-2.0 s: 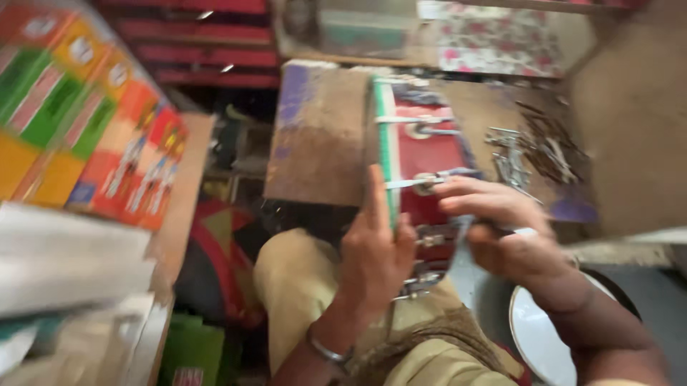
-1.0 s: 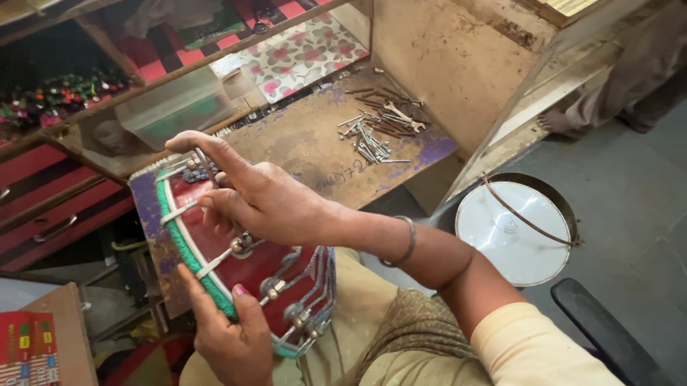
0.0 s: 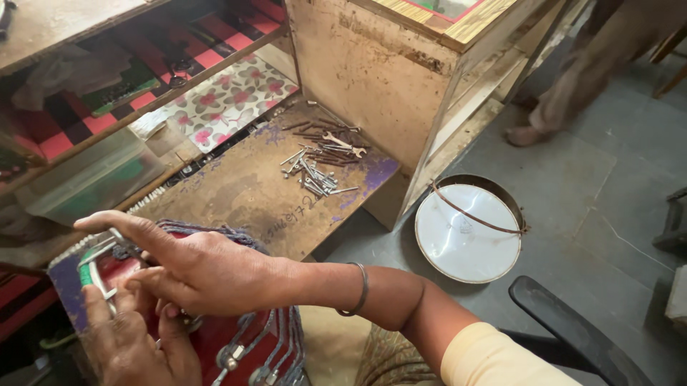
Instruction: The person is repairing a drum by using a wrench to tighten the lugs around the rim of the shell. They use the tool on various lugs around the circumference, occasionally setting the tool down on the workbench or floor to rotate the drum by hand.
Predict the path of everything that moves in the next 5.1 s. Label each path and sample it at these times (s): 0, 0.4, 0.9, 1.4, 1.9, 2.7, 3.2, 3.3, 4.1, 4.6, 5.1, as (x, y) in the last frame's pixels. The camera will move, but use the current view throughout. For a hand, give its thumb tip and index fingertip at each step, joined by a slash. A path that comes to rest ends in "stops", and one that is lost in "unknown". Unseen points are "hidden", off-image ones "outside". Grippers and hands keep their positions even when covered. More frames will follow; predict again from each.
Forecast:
red drum with green rim: (204, 327) (201, 326) (208, 323) (213, 331) (186, 346) (192, 330) (176, 340) (179, 337) (189, 333) (175, 336) (183, 336)
steel open-end wrench: (150, 268) (151, 256) (156, 247) (170, 258) (195, 283) (273, 315) (220, 317) (207, 312) (213, 275) (226, 321) (160, 262)
left hand: (171, 306)/(127, 285) (166, 299)/(92, 283) (180, 289)/(119, 281) (202, 315)/(181, 309) (172, 343)/(160, 325) (207, 324)/(194, 320) (194, 330)/(182, 325) (195, 330)/(183, 325) (186, 331)/(180, 331) (179, 329)/(168, 326) (187, 329)/(178, 324)
right hand: (142, 282)/(93, 211) (138, 271)/(104, 196) (145, 263)/(111, 189) (146, 261)/(113, 222) (193, 287)/(177, 233) (271, 333)/(263, 318) (225, 314)/(225, 299) (208, 306)/(201, 285) (205, 272)/(206, 239) (236, 327)/(244, 313) (145, 268)/(107, 221)

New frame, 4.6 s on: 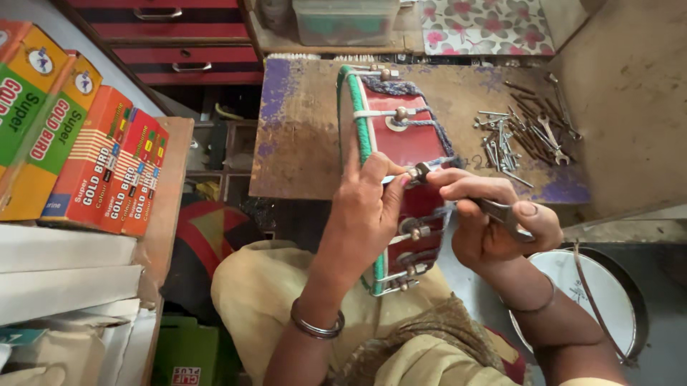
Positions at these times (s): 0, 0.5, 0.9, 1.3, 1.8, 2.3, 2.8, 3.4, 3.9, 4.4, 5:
steel open-end wrench: (474, 202) (440, 113) (486, 195) (481, 188) (448, 122) (469, 222) (491, 199) (451, 123) (494, 202) (462, 216) (463, 138)
left hand: (404, 175)/(396, 165) (401, 180)/(395, 171) (396, 177)/(389, 172) (409, 188)/(400, 176) (406, 188)/(397, 176) (406, 181)/(396, 170) (415, 193)/(405, 178) (412, 194)/(402, 178) (407, 187)/(399, 172) (409, 175)/(403, 166) (407, 176)/(397, 169)
right hand: (465, 212)/(516, 209) (433, 108)/(438, 48) (479, 190)/(534, 179) (474, 184)/(525, 161) (448, 109)/(458, 55) (470, 237)/(456, 218) (491, 210)/(503, 189) (452, 103)/(461, 47) (496, 211)/(555, 202) (458, 243)/(448, 216) (460, 134)/(496, 94)

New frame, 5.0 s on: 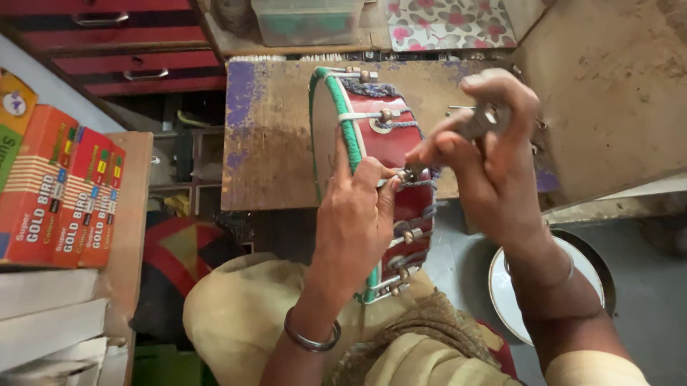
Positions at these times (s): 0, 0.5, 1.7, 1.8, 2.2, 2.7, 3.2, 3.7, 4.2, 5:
red drum with green rim: (376, 182) (382, 180) (375, 165) (374, 167) (371, 168) (371, 181) (369, 180) (363, 179) (361, 177) (373, 192)
steel open-end wrench: (453, 139) (428, 107) (480, 209) (482, 197) (466, 155) (421, 124) (493, 180) (445, 219) (437, 167) (424, 158)
left hand: (397, 179)/(386, 172) (389, 168)/(378, 162) (409, 186)/(396, 177) (409, 190)/(395, 179) (410, 191)/(391, 180) (399, 189)/(383, 176) (378, 192)/(368, 183) (378, 189)/(368, 178) (385, 192)/(372, 181) (373, 166)/(348, 125)
right hand: (450, 136)/(484, 95) (420, 98)/(421, 52) (497, 222)/(540, 215) (504, 216)/(543, 202) (470, 141)/(500, 110) (410, 108)/(399, 77) (508, 180)/(546, 161) (438, 239)/(433, 220) (435, 156)/(460, 128) (415, 146)/(427, 110)

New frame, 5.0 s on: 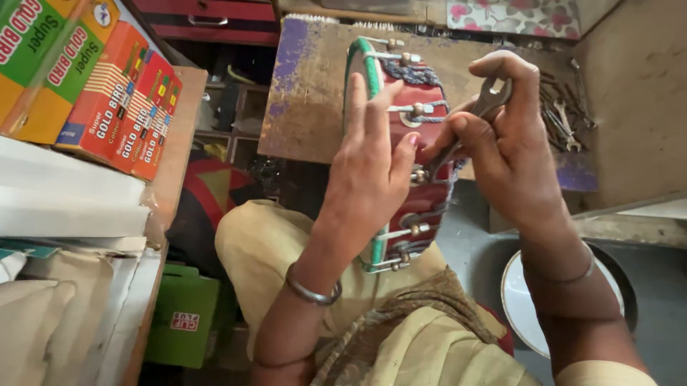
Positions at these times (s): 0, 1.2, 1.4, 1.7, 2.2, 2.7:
red drum with green rim: (406, 155) (398, 177) (394, 176) (393, 175) (394, 175) (394, 181)
steel open-end wrench: (464, 129) (427, 105) (507, 98) (474, 178) (519, 161) (464, 176)
left hand: (410, 130)/(393, 83) (377, 176)/(337, 120) (369, 177)/(332, 126) (372, 179)/(335, 129) (369, 186)/(333, 135) (380, 196)/(339, 139)
right hand: (458, 115)/(478, 77) (423, 74)/(415, 44) (477, 95)/(502, 49) (476, 162)/(514, 135) (517, 150)/(560, 108) (448, 189)/(491, 166)

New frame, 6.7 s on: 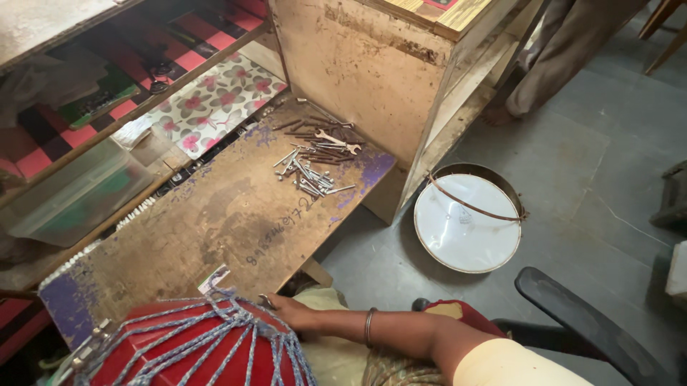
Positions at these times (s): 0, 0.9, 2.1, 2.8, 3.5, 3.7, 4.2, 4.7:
red drum with green rim: (193, 348) (283, 302) outside outside (223, 377) (221, 381) (224, 384) (235, 383)
steel open-end wrench: (268, 302) hidden outside (191, 312) (261, 375) (225, 318) (274, 377) (204, 309)
right hand: (257, 316)/(256, 306) (333, 235)/(326, 231) outside (157, 286)/(129, 271) outside/(276, 385) (214, 308)/(201, 301) outside (186, 278)/(164, 255)

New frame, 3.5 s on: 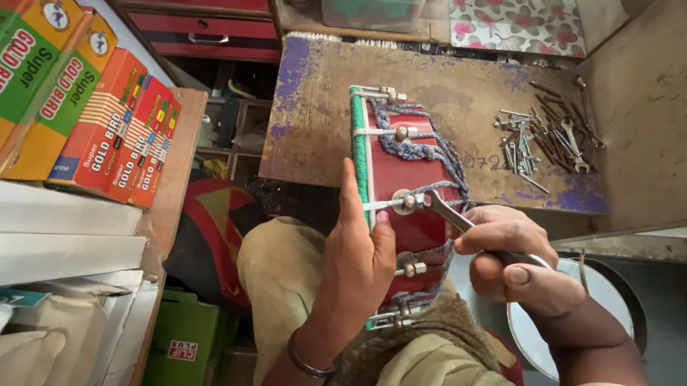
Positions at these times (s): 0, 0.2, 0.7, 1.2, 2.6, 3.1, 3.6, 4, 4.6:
red drum with green rim: (408, 206) (407, 207) (403, 211) (404, 219) (407, 207) (390, 224) (392, 212) (391, 216) (411, 212)
steel open-end wrench: (483, 236) (483, 173) (478, 247) (456, 151) (443, 136) (440, 195) (467, 214) (423, 146) (479, 225)
left hand: (381, 218)/(340, 160) (380, 217)/(339, 158) (383, 218)/(339, 163) (376, 224)/(334, 170) (379, 213)/(333, 160) (369, 225)/(328, 173) (364, 219)/(325, 163) (360, 221)/(323, 165) (386, 215)/(345, 154)
right hand: (480, 258)/(484, 254) (484, 158)/(486, 143) (471, 271)/(471, 265) (481, 118)/(484, 85) (459, 106)/(454, 76) (420, 200)/(427, 174) (473, 237)/(466, 241) (437, 111)/(431, 81) (475, 220)/(486, 227)

